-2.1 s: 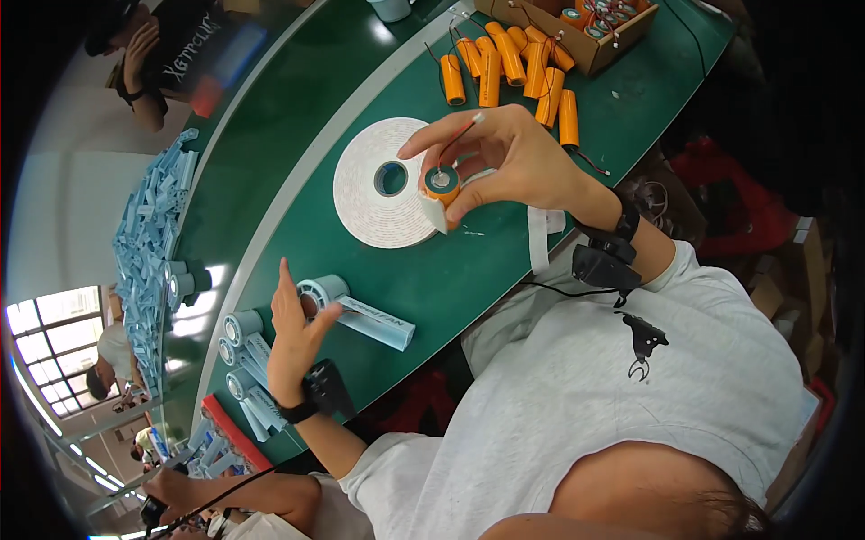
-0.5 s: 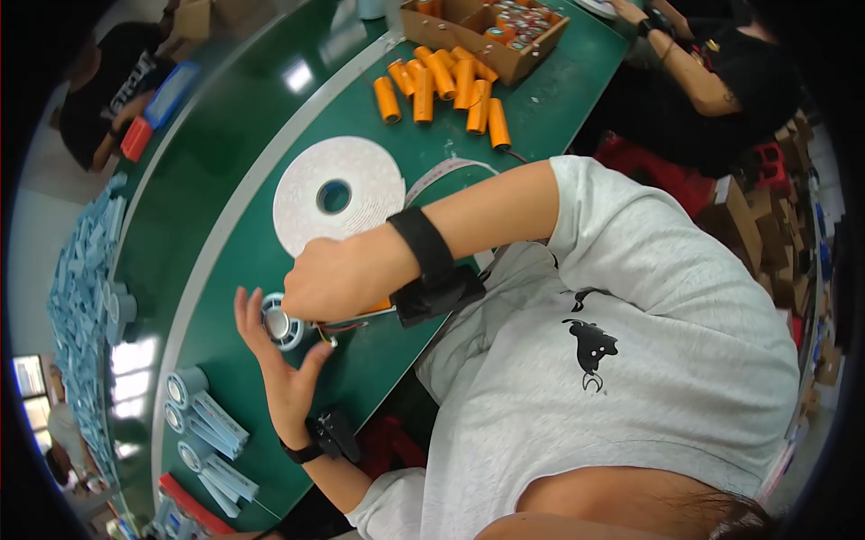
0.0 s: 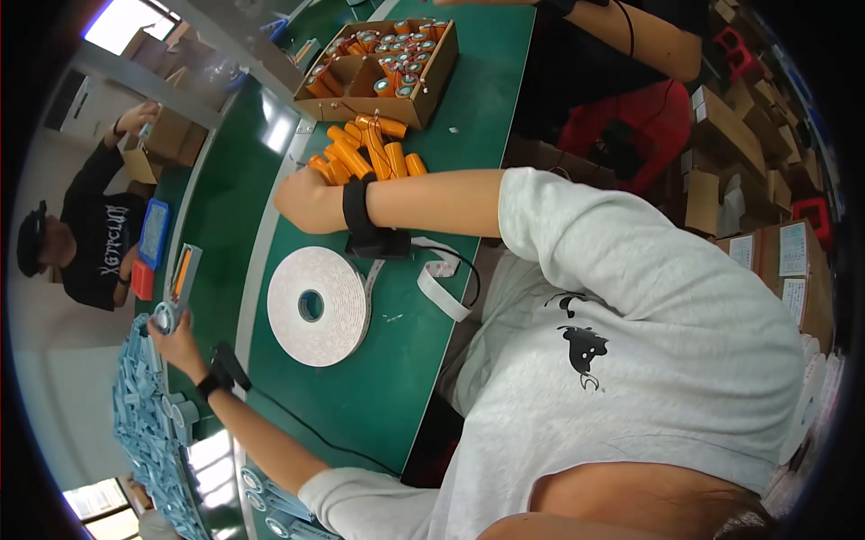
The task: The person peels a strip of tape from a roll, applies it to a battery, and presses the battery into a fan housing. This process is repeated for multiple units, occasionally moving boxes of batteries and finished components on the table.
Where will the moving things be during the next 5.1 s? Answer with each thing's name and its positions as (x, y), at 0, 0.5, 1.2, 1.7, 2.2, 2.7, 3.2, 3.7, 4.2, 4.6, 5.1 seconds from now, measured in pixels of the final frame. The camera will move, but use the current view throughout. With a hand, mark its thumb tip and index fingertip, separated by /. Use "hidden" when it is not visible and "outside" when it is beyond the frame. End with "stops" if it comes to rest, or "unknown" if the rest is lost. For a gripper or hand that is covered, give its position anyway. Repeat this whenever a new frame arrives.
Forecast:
white foam tape roll: (316, 305) (309, 312) (268, 422) (261, 440) (277, 406) (326, 337) (289, 292) stops
orange battery with wire: (181, 273) (210, 241) (210, 241) (210, 241) (210, 241) (210, 241) (210, 241) hidden hidden hidden hidden
orange battery with wire: (319, 167) (312, 194) (397, 315) (388, 348) (278, 339) (338, 115) (367, 189) (323, 364) (312, 393) (308, 389) (330, 388)
light blue fan housing: (176, 294) (213, 194) stops
light blue fan housing: (270, 489) (270, 489) (270, 489) (270, 489) (270, 489) (270, 489) (263, 490) (306, 413) (314, 401) (302, 400) (300, 404)
left hand: (182, 316)/(153, 318) (351, 346)/(300, 316) (324, 397)/(263, 415) (307, 402)/(255, 444) (336, 389)/(275, 407) (390, 336)/(315, 331) (244, 478)/(216, 466) (294, 405)/(271, 394) (334, 403)/(310, 387) (336, 393)/(316, 383) (312, 387)/(308, 393)
right hand: (302, 212)/(300, 203) (305, 190)/(300, 198) (409, 362)/(402, 336) (395, 374)/(398, 350) (265, 359)/(271, 355) (334, 106)/(316, 116) (392, 168)/(344, 166) (355, 367)/(305, 358) (338, 397)/(311, 396) (335, 390)/(307, 389) (349, 385)/(330, 385)

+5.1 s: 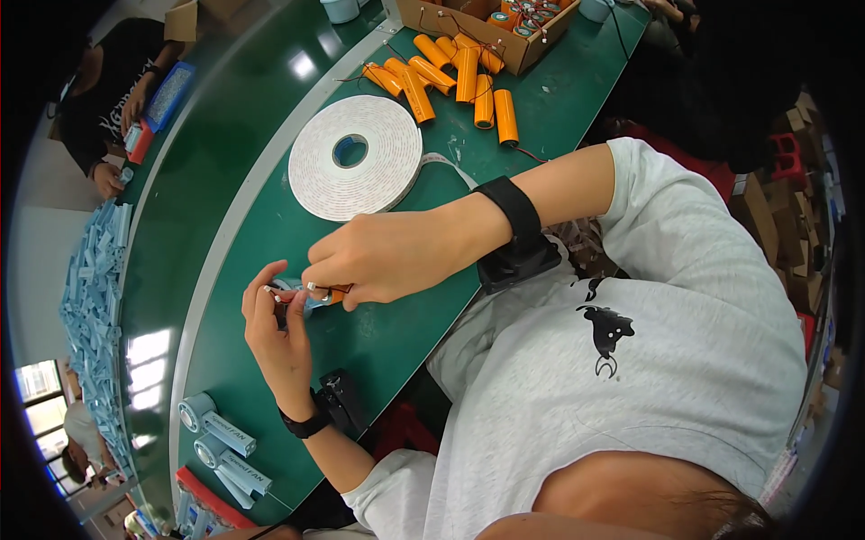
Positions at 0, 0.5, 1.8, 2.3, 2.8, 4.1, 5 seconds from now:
white foam tape roll: (354, 155) (354, 155) (331, 155) (258, 184) (258, 196) (256, 209) (369, 201)
orange battery with wire: (333, 293) (374, 275) (251, 86) (251, 86) (251, 86) (251, 86) hidden
orange battery with wire: (415, 94) (415, 94) (377, 12) (357, 31) (408, 34) (288, 144) (346, 161)
light blue fan housing: (300, 297) (326, 285) (287, 67) stops
left hand: (298, 292)/(291, 298) (308, 299)/(280, 273) (331, 228)/(304, 180) (287, 229)/(231, 212) (302, 236)/(243, 218) (326, 236)/(259, 249) (192, 390)/(167, 384)
right hand: (350, 298)/(329, 291) (355, 279)/(334, 277) (394, 20)/(375, 11) (382, 41)/(367, 35) (392, 85)/(403, 67) (284, 99)/(260, 117) (365, 168)/(283, 152)

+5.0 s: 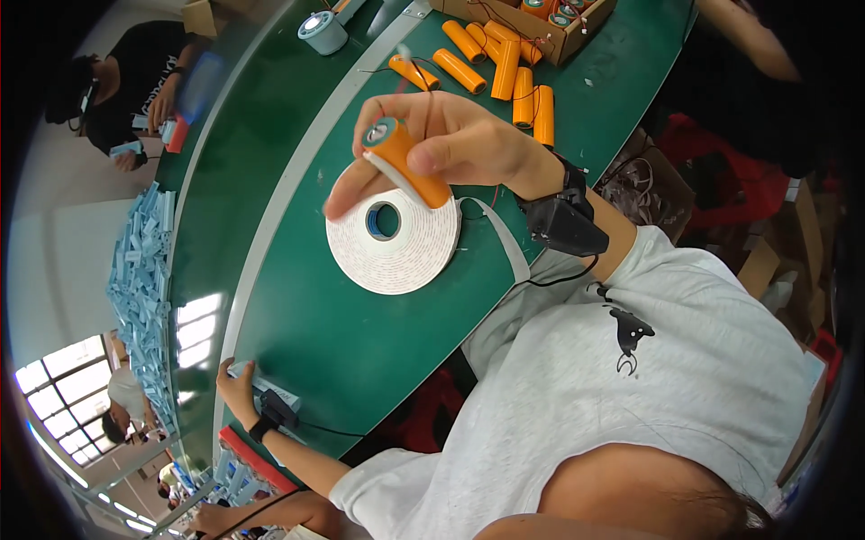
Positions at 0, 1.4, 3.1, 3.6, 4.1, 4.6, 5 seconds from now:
white foam tape roll: (391, 232) (391, 232) (391, 232) (399, 197) (273, 233) (310, 219) (326, 186)
orange battery with wire: (407, 163) (397, 315) (348, 43) stops
orange battery with wire: (501, 147) (501, 147) (494, 124) (453, 143) (463, 198) (345, 145) (393, 94)
light blue fan housing: (259, 383) (359, 301) (325, 69) stops
left hand: (250, 358)/(225, 354) (365, 305)/(361, 292) (256, 174)/(211, 147) (400, 261)/(353, 210) (341, 225)/(256, 227) (356, 222)/(283, 221) (386, 194)/(306, 194)
right hand: (429, 181)/(342, 159) (399, 308)/(378, 310) (466, 154)/(465, 143) (461, 153)/(437, 140) (429, 238)/(442, 219) (312, 178)/(326, 177) (341, 83)/(323, 86)

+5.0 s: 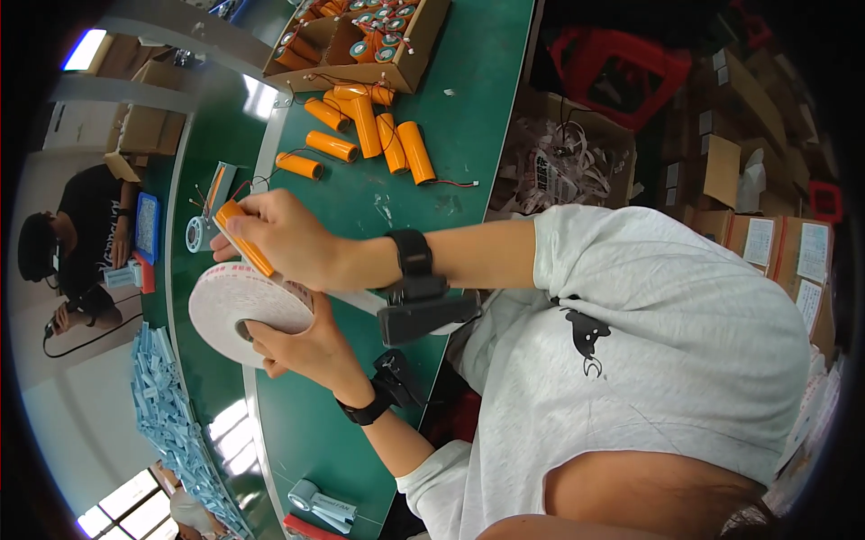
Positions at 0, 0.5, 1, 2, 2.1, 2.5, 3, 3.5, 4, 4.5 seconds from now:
white foam tape roll: (251, 316) (305, 262) (314, 235) (314, 235) (314, 235) (314, 235) (314, 235) (314, 235) (294, 240) (230, 327)
orange battery with wire: (246, 239) (244, 264) (244, 300) (268, 419) (265, 426) (290, 422) (316, 364) (198, 247) (188, 216) (188, 216)
orange battery with wire: (299, 165) (299, 165) (299, 165) (299, 165) (299, 165) (299, 165) (299, 165) (314, 174) (330, 183) (366, 207)
light blue fan housing: (318, 501) (318, 501) (316, 479) (310, 390) (308, 393) (296, 415) (294, 396) (199, 272) (221, 108) (221, 108)
left hand: (318, 286)/(256, 313) (345, 264)/(303, 251) (309, 481)/(286, 473) (350, 368)/(341, 363) (350, 368)/(340, 366) (322, 377)/(318, 378) (337, 390)/(290, 376) (211, 283)/(176, 285) (346, 272)/(289, 256) (291, 313)/(221, 335)
right hand: (229, 224)/(221, 228) (233, 32)/(211, 39) (303, 267)/(243, 253) (359, 354)/(338, 353) (360, 354)/(342, 351) (356, 354)/(351, 350) (367, 304)/(355, 313) (277, 182)/(279, 174) (327, 228)/(349, 185) (374, 258)/(382, 240)

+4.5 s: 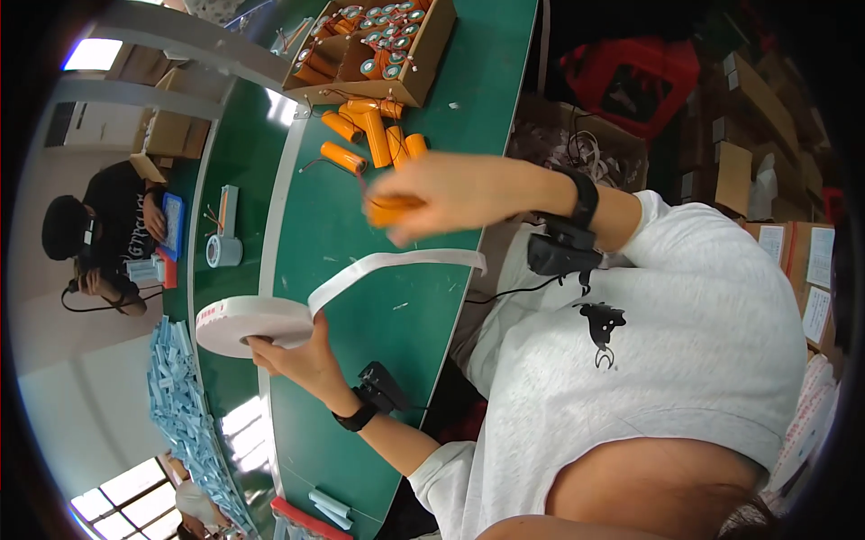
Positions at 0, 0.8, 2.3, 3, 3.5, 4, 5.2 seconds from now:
white foam tape roll: (254, 327) (303, 298) (307, 318) (298, 325) (292, 329) (284, 324) (284, 324)
orange battery with wire: (395, 209) (273, 175) (493, 136) (454, 191) (325, 198) (302, 198) (309, 254)
left hand: (314, 315)/(242, 336) (367, 303)/(297, 313) (351, 328)/(300, 317) (366, 332)/(317, 300) (334, 328)/(279, 326) (263, 407)/(278, 386) (267, 415)/(248, 358)
right hand: (400, 259)/(407, 242) (256, 153)/(255, 154) (476, 149)/(467, 120) (440, 208)/(416, 176) (320, 219)/(301, 195) (305, 210)/(286, 199) (294, 241)/(262, 240)

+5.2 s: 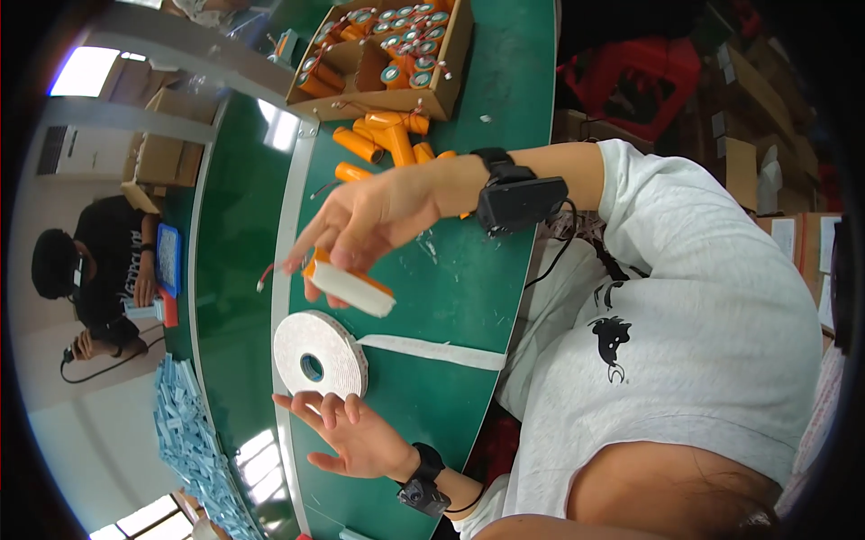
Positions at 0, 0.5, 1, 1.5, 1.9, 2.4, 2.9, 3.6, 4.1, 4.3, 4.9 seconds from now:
white foam tape roll: (318, 362) (318, 362) (318, 362) (313, 353) (326, 279) (326, 279) (326, 279) (326, 279) (326, 279) (326, 279) (305, 301)
orange battery with wire: (350, 282) (413, 290) (463, 369) (380, 338) (402, 243) (409, 337) (389, 383) (265, 332) (215, 305) (239, 270) (239, 270)
orange battery with wire: (354, 173) (354, 173) (354, 173) (354, 173) (354, 173) (354, 173) (354, 173) (354, 173) (322, 184) (311, 188) (381, 256)
light blue fan housing: hidden hidden hidden (320, 455) (320, 455) (366, 400) (358, 406) (357, 422) (222, 342) (252, 286) (252, 286)
left hand: (306, 460)/(277, 396) (334, 421)/(298, 392) (362, 389)/(351, 393) (364, 369)/(313, 360) (310, 438)/(264, 396) (369, 405)/(327, 394) (386, 385)/(374, 376) (374, 380)/(352, 369) (228, 336)/(204, 333) (245, 314)/(202, 313) (354, 307)/(292, 315)
right hand: (334, 270)/(288, 266) (405, 289)/(305, 319) (478, 366)/(368, 389) (398, 332)/(331, 334) (416, 251)/(368, 225) (414, 344)/(383, 320) (400, 379)/(379, 365) (387, 358)/(378, 352) (338, 184)/(336, 175) (322, 191)/(324, 183) (363, 293)/(382, 288)

